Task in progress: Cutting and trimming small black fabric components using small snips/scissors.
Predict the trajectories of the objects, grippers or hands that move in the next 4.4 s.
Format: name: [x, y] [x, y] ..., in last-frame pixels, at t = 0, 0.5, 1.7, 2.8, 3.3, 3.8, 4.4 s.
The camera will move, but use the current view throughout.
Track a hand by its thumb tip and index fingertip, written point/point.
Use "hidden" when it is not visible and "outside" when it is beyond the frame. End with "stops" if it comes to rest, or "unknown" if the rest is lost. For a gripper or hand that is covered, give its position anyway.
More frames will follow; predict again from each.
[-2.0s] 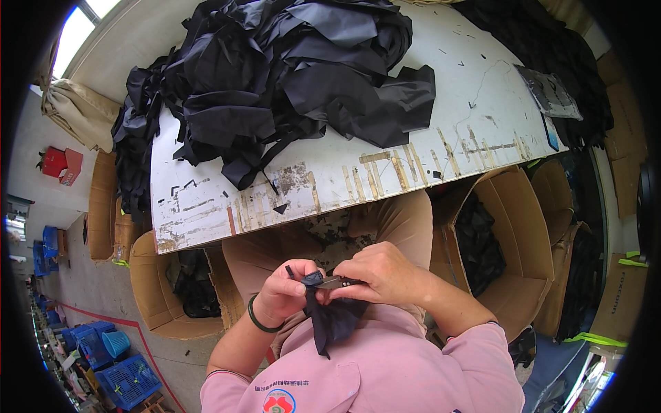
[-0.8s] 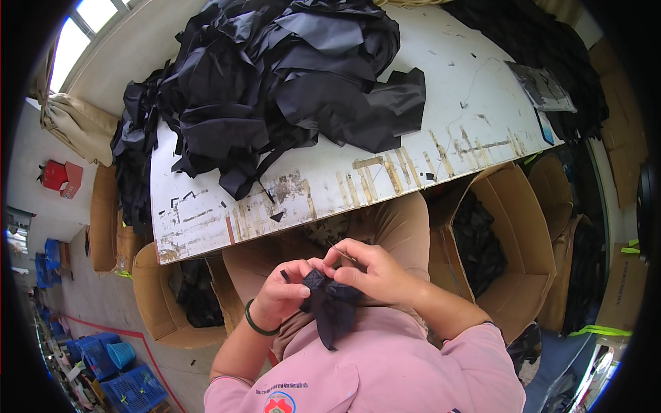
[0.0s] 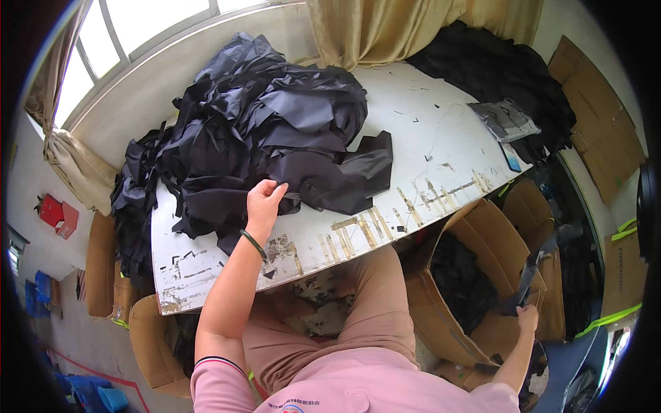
small metal thread snips: [380, 286] [337, 300] [305, 262] [347, 239] [351, 247] [329, 256] [337, 267]
black fabric piece with strap: [333, 178] [339, 239] [262, 275] [292, 273] [276, 263] [277, 264] [299, 278]
left hand: [288, 187]/[286, 190] [308, 295]/[288, 305] [267, 308]/[259, 271] [283, 289]/[277, 259] [266, 280]/[264, 258] [251, 277]/[252, 258] [312, 305]/[297, 278]
right hand: [521, 309]/[527, 312] [328, 305]/[330, 267] [293, 279]/[293, 262] [333, 255]/[329, 253] [328, 266]/[325, 253] [314, 283]/[311, 261] [319, 293]/[324, 268]

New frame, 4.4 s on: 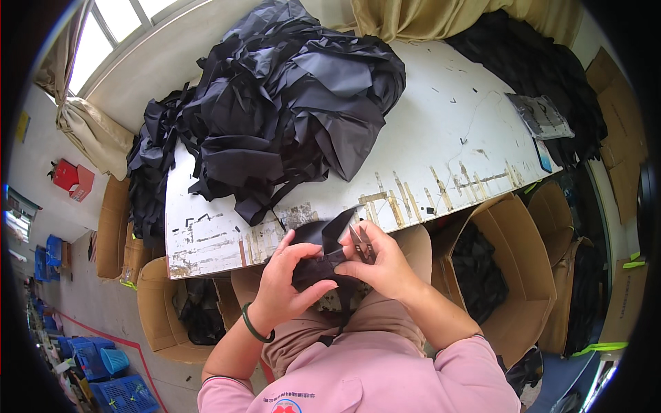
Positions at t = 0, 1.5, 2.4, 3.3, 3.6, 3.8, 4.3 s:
small metal thread snips: [362, 245] [351, 253] [345, 260] [335, 285] stops
black fabric piece with strap: [322, 256] [341, 291] [341, 304] [336, 271] [335, 271] stops
left hand: [330, 285]/[318, 254] [334, 288]/[329, 270] [328, 297]/[325, 292] [324, 284]/[318, 282] stops
right hand: [339, 272]/[348, 245] [336, 268]/[337, 262] [336, 281]/[331, 271] [329, 302]/[337, 293] stops

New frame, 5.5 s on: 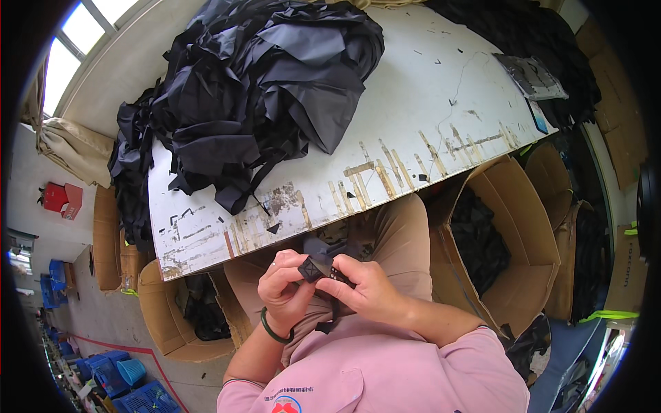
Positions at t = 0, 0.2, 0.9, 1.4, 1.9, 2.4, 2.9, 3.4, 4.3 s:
small metal thread snips: [333, 273] [335, 272] [342, 279] [342, 280] [347, 288] [343, 306] [339, 309] [349, 278] [340, 278]
black fabric piece with strap: [320, 260] [319, 265] [333, 295] [333, 300] [327, 309] [312, 329] [312, 331] [329, 308] [333, 292]
left hand: [315, 276]/[311, 274] [315, 280]/[311, 277] [315, 294]/[314, 288] [319, 298]/[320, 292] [314, 306]/[318, 299] [312, 321]/[321, 317] [316, 325]/[323, 321] [323, 299]/[328, 292] [326, 286]/[327, 279]
right hand: [320, 287]/[332, 278] [327, 289]/[336, 283] [340, 298]/[352, 283] [341, 297]/[351, 281] [350, 306]/[356, 291] [351, 322]/[354, 302] [347, 325]/[352, 305] [348, 299]/[359, 282] [341, 298]/[356, 278]

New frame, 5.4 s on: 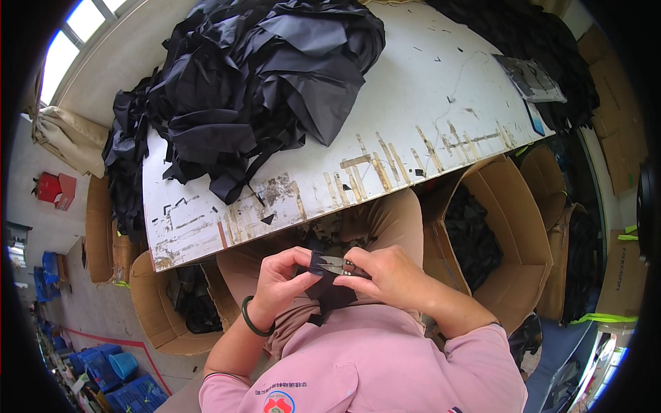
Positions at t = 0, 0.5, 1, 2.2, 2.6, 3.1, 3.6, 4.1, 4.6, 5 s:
small metal thread snips: [341, 266] [334, 271] [353, 253] [312, 251] [361, 263] [341, 258] [332, 258] [333, 262] [346, 242] [540, 202]
black fabric piece with strap: [328, 286] [319, 282] [325, 285] hidden [332, 251] [330, 275] [331, 278] [331, 280] [334, 270] [407, 234]
left hand: [318, 277]/[318, 271] [320, 279]/[320, 272] [330, 271]/[329, 263] [302, 254]/[295, 240] [323, 255]/[322, 248] [318, 266]/[318, 257] [320, 266]/[322, 257] [320, 268]/[322, 259] [325, 268]/[324, 260] [243, 181]/[230, 160]
right hand: [342, 284]/[357, 267] [335, 290]/[350, 272] [337, 275]/[351, 255] [313, 272]/[321, 258] [351, 286]/[361, 269] [337, 274]/[358, 257] [335, 278]/[352, 260] [335, 279]/[354, 264] [339, 259]/[348, 244] [523, 210]/[525, 205]

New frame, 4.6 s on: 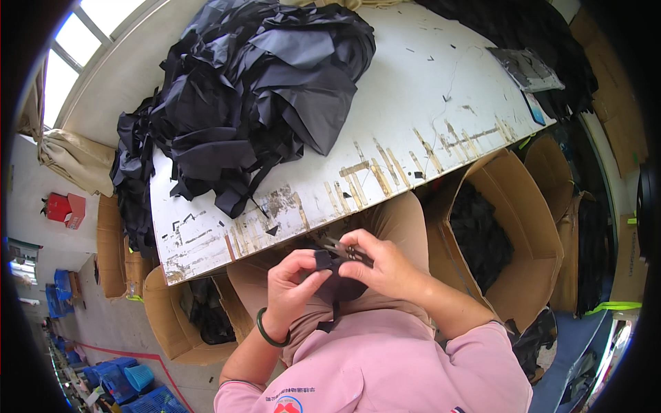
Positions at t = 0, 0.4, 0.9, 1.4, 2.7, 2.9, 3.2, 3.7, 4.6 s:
small metal thread snips: [346, 251] [541, 196] [454, 167] [350, 145] [327, 235] [380, 266] [364, 310] [365, 232] [344, 221]
black fabric piece with strap: [336, 278] [409, 239] [528, 216] hidden hidden hidden hidden hidden hidden
black fabric piece with strap: hidden [211, 156] [223, 154] [311, 211] [297, 216] [272, 284] [234, 304] [321, 269] [308, 276]
left hand: [328, 277]/[326, 269] [246, 197]/[232, 178] [220, 162]/[216, 164] [357, 285]/[355, 279] [307, 279]/[308, 245] [285, 315]/[277, 294] [207, 345]/[207, 285] [284, 289]/[280, 244] [312, 281]/[296, 257]
right hand: [340, 268]/[349, 252] [524, 205]/[525, 200] [542, 237]/[543, 238] [335, 152]/[341, 156] [317, 251]/[310, 236] [346, 276]/[347, 257] [331, 323]/[326, 295] [338, 251]/[350, 250] [313, 252]/[329, 244]

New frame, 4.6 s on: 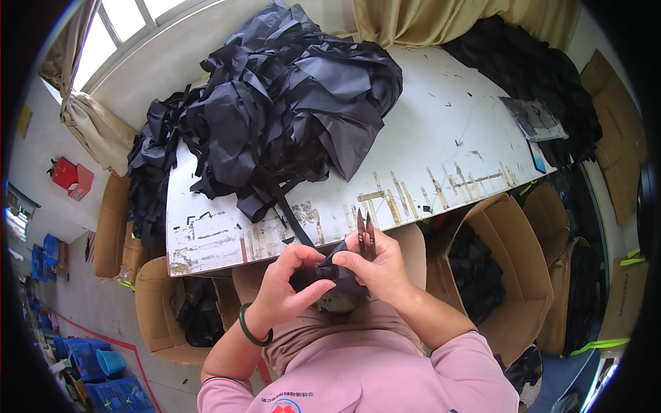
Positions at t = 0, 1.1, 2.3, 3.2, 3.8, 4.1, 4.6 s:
small metal thread snips: [366, 233] [361, 259] [345, 247] [345, 250] [335, 281] stops
black fabric piece with strap: [328, 277] [322, 285] [333, 292] [331, 281] [325, 263] [328, 266] [328, 268]
left hand: [329, 284]/[318, 261] [305, 291]/[302, 281] [321, 283]/[317, 278] [327, 295]/[329, 289] [315, 278]/[309, 275] [319, 281]/[314, 278] [320, 283]/[317, 280]
right hand: [336, 257]/[349, 253] [350, 280]/[349, 272] [331, 266]/[328, 261] [328, 268]/[340, 248] [329, 297]/[343, 297] [325, 295]/[338, 288] [328, 294]/[340, 289]

